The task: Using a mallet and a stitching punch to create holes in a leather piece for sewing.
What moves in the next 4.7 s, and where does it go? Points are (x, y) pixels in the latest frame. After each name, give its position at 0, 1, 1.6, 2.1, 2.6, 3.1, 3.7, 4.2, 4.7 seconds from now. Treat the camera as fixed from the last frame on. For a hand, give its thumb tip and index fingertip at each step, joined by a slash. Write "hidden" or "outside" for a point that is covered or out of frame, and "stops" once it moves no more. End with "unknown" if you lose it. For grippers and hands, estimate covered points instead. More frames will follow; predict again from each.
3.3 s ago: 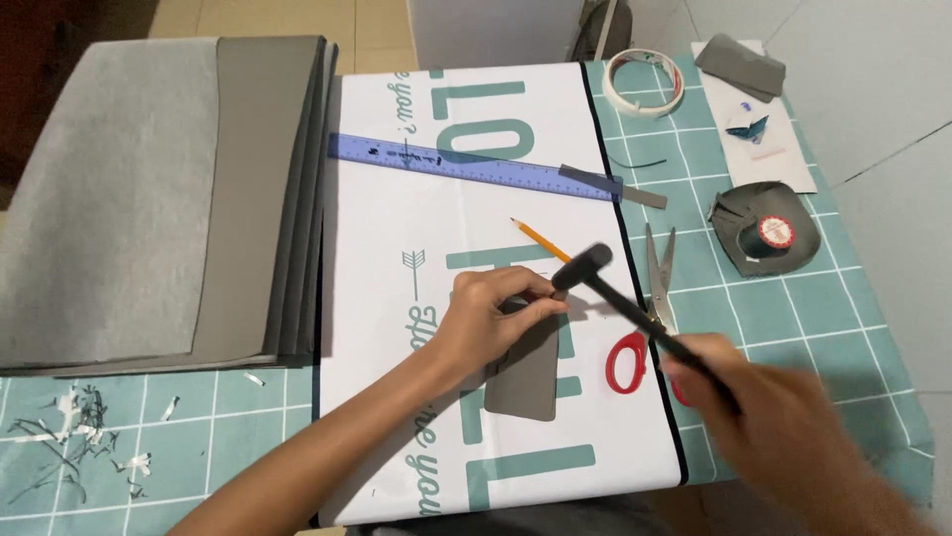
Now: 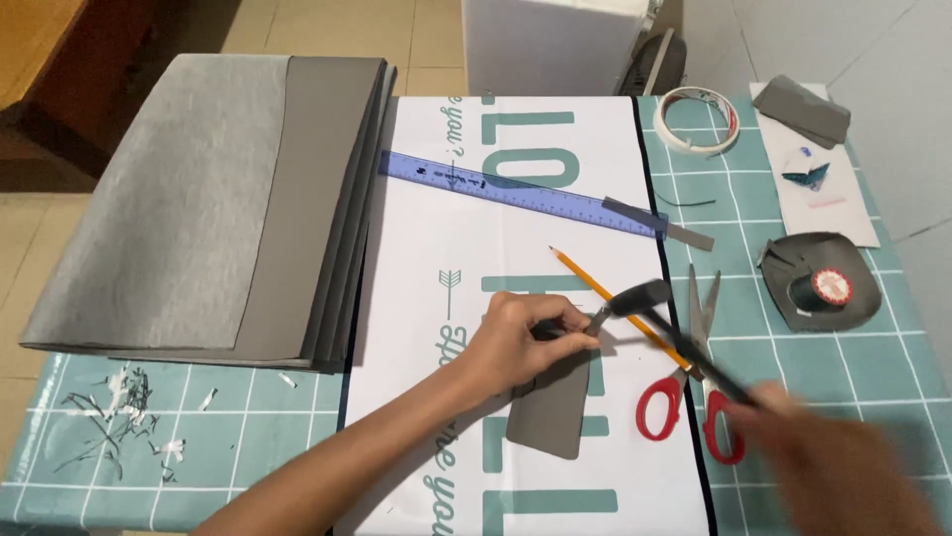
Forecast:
black mallet: (677, 341) (903, 275) (883, 253) (636, 318) (557, 321) (584, 280) (589, 278) (569, 299) (567, 303)
metal stitching punch: (597, 320) (591, 320) (599, 319) (594, 327) (601, 315) (612, 300) (623, 300) (612, 310) (610, 312)
grey rounded leather piece: (552, 398) (552, 398) (552, 398) (552, 398) (553, 375) (552, 377) (551, 368) stops
left hand: (599, 348)/(589, 334) (595, 352)/(586, 337) (595, 348)/(585, 331) (592, 355)/(583, 332) (589, 423)/(580, 368) (587, 432)/(579, 367) (576, 408)/(570, 374) (570, 403)/(562, 374) (570, 404)/(562, 376)
right hand: (749, 424)/(768, 442) (854, 421)/(876, 441) (791, 408)/(783, 418) (600, 353)/(639, 352) (579, 337)/(589, 324) (597, 311)/(598, 305) (599, 314)/(606, 306) (582, 326)/(606, 321) (582, 328)/(607, 328)

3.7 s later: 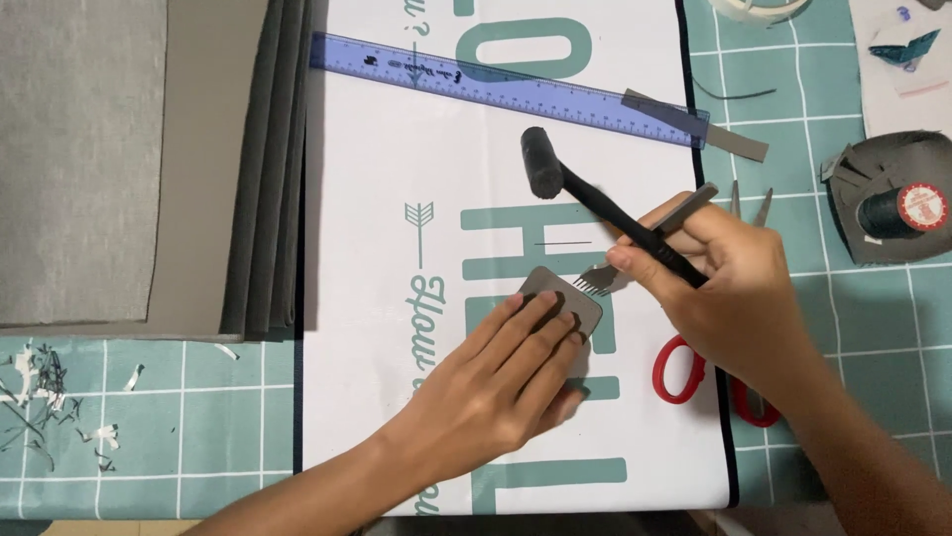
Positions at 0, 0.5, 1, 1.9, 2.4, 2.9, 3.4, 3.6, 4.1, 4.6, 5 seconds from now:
black mallet: (602, 208) (574, 236) (572, 241) (585, 229) (583, 230) (572, 240) (541, 257) (531, 271) (604, 300) (854, 331) (767, 324)
metal stitching punch: (649, 238) (632, 249) (628, 252) (629, 249) (628, 249) (625, 255) (614, 265) (607, 276) (617, 278) (600, 279) (599, 276)
grey rounded leather piece: (550, 331) (543, 329) (542, 329) (541, 329) (540, 329) (540, 328) (541, 330) (532, 351) stops
left hand: (582, 382)/(575, 338) (574, 371)/(565, 337) (573, 372)/(564, 338) (570, 370)/(564, 337) (570, 370)/(563, 338) (574, 366)/(557, 348) (574, 375)/(556, 344) (540, 358)/(532, 343) (607, 281)/(614, 276) (589, 298)/(601, 288) (585, 288)/(602, 269)
right hand: (614, 258)/(624, 247) (591, 271)/(623, 264) (590, 273)/(624, 273) (593, 266)/(622, 273) (592, 266)/(629, 277) (589, 272)/(623, 281) (586, 284)/(611, 294) (585, 293)/(592, 282) (590, 305)/(609, 292) (862, 401)/(831, 371) (807, 402)/(799, 354)

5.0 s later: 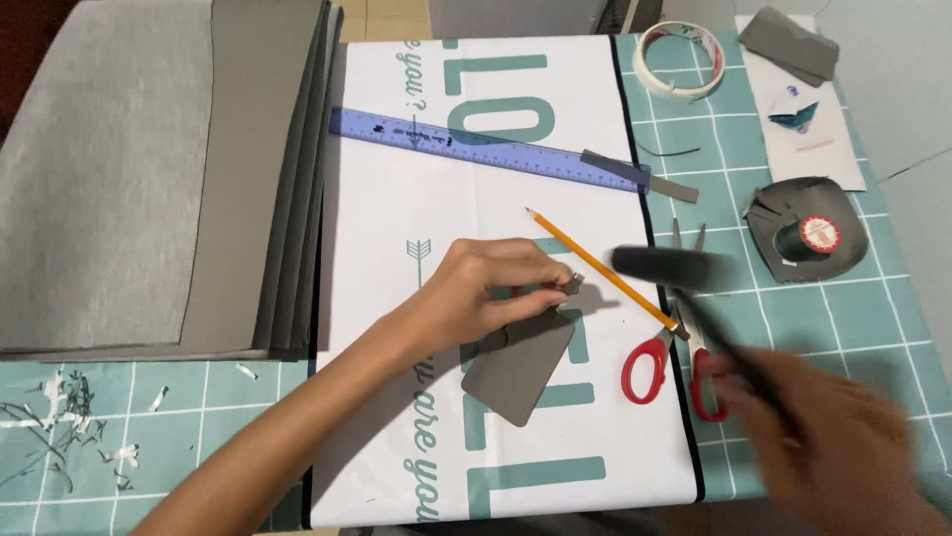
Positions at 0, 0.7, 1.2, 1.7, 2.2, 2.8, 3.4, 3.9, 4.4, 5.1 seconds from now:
black mallet: (711, 331) outside (897, 228) (838, 266) (657, 308) (917, 245) (743, 215) (553, 236) (535, 260) (536, 243)
metal stitching punch: (570, 289) (568, 281) (568, 281) (568, 288) (565, 288) (570, 282) (568, 288) (559, 292) (582, 273) (582, 263)
grey rounded leather piece: (521, 365) (521, 365) (521, 365) (521, 365) (521, 365) (521, 365) (521, 365) (525, 345) stops
left hand: (559, 298)/(572, 283) (559, 304)/(573, 283) (559, 301)/(574, 280) (558, 302)/(572, 283) (556, 304)/(571, 284) (560, 304)/(574, 285) (555, 303)/(569, 284) (548, 354)/(543, 335) (543, 360)/(542, 325) (550, 368)/(544, 327)
right hand: (748, 392)/(738, 354) (799, 363)/(824, 388) (796, 390)/(812, 397) (791, 373)/(791, 401) (746, 376)/(762, 361) (795, 368)/(792, 358) (697, 316)/(696, 321) (558, 278)/(569, 293) (555, 292)/(571, 277) (551, 280)/(568, 273)

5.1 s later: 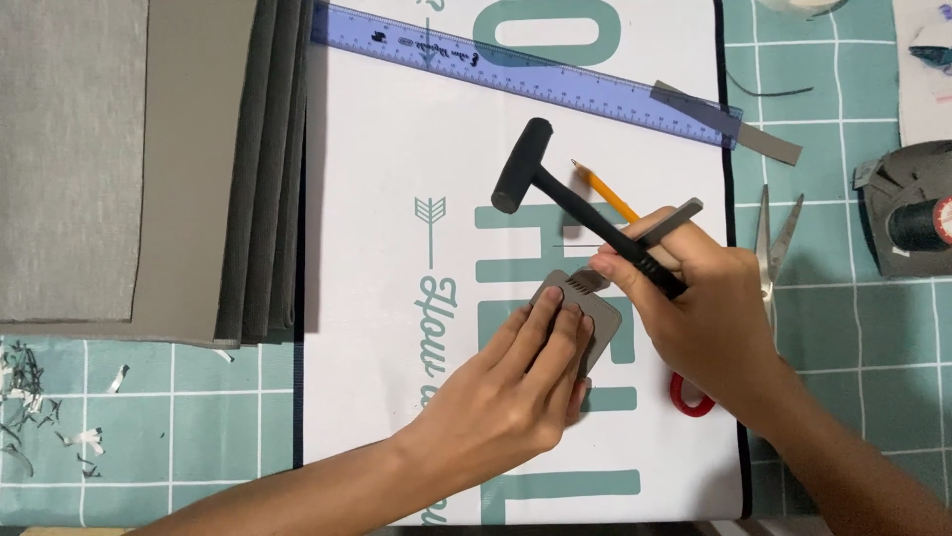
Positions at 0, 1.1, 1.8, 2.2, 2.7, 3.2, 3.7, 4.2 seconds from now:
black mallet: (580, 210) (566, 241) (597, 207) (578, 219) (572, 218) (571, 217) (569, 224) (554, 255)
metal stitching punch: (640, 241) (633, 253) (653, 240) (643, 247) (638, 244) (637, 243) (638, 245) (630, 263)
right hand: (596, 260)/(619, 253) (591, 273)/(621, 277) (608, 255)/(620, 256) (603, 261)/(620, 252) (601, 261)/(620, 251) (598, 259)/(619, 252) (597, 262)/(617, 249) (591, 274)/(612, 271)

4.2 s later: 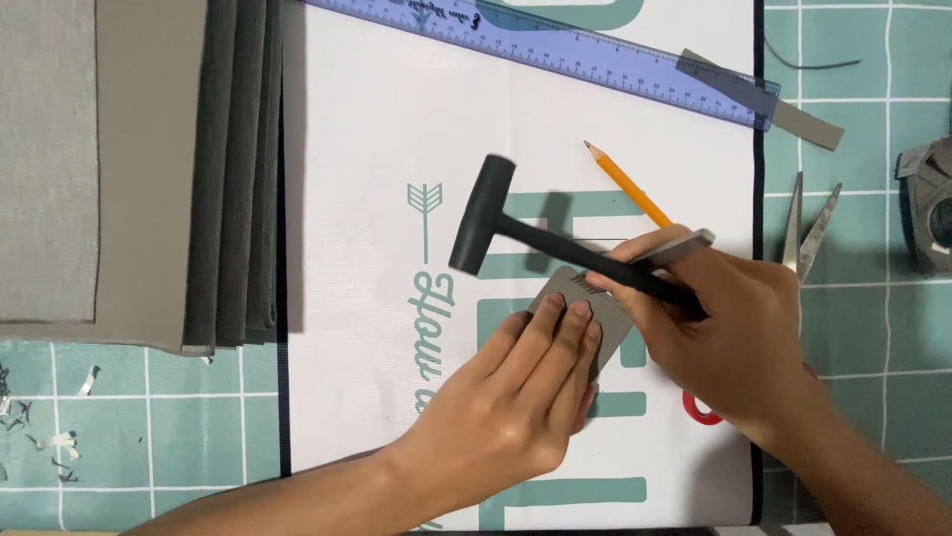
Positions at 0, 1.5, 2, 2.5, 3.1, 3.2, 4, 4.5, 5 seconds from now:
black mallet: (562, 249) (614, 301) (839, 356) (789, 285) (714, 286) (743, 296) (741, 295) stops
metal stitching punch: (647, 261) (637, 281) (636, 282) (629, 276) (610, 281) (608, 283) (629, 272) (620, 272) (617, 269)
grey rounded leather piece: (574, 331) (572, 376) stops
left hand: (595, 377)/(592, 329) (638, 300)/(653, 289) (625, 298)/(641, 282) (616, 288)/(625, 274) (611, 290)/(618, 271) (607, 287)/(620, 270) (613, 297)/(629, 270) (606, 296)/(622, 269) (607, 295)/(621, 269)
right hand: (603, 271)/(626, 268) (614, 303)/(632, 304) (862, 417)/(806, 386) (897, 376)/(872, 311) (826, 380)/(804, 334) (860, 399)/(830, 363) (806, 408)/(805, 367) (827, 400)/(826, 363) (806, 398)/(782, 373)

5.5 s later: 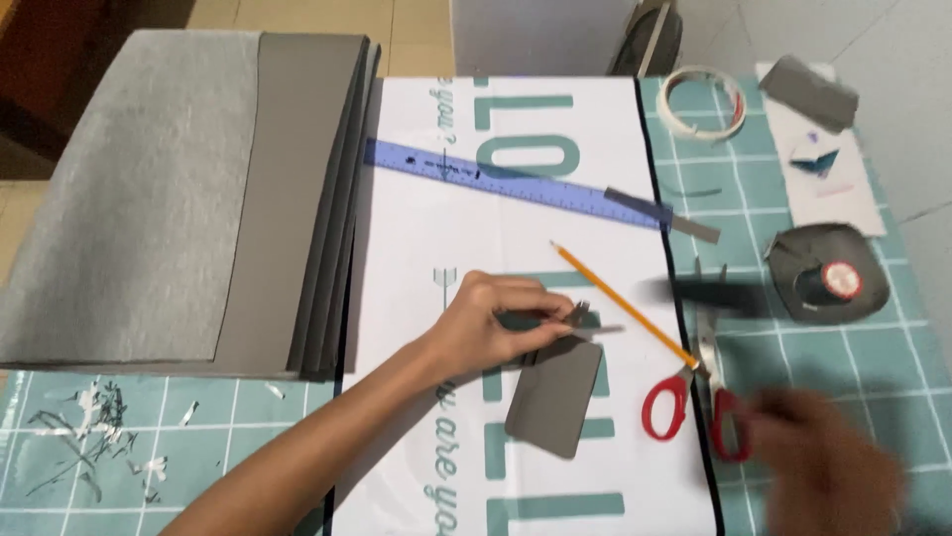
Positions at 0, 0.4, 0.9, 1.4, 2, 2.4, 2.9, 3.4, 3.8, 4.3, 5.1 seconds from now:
black mallet: (721, 320) (663, 338) (607, 263) (551, 293) (686, 206) (664, 218) (592, 265) (576, 271) stops
metal stitching punch: (574, 316) (569, 316) (570, 306) (568, 290) (673, 250) (662, 259) (626, 276) (614, 283) stops
grey rounded leather piece: (555, 395) (555, 395) (555, 395) (559, 380) (513, 313) stops
left hand: (565, 329)/(571, 313) (562, 329)/(567, 312) (556, 328)/(563, 302) (566, 408)/(566, 371) (527, 345)/(527, 306) (529, 358)/(534, 329) (553, 380)/(544, 338) (546, 365)/(549, 339) (546, 371)/(552, 337) stops
right hand: (730, 425)/(720, 397) (743, 401)/(733, 371) (571, 331)/(580, 281) (555, 321)/(556, 310) (633, 272)/(634, 266) (623, 283)/(631, 271) (592, 301)/(601, 287) (581, 306)/(588, 302) stops

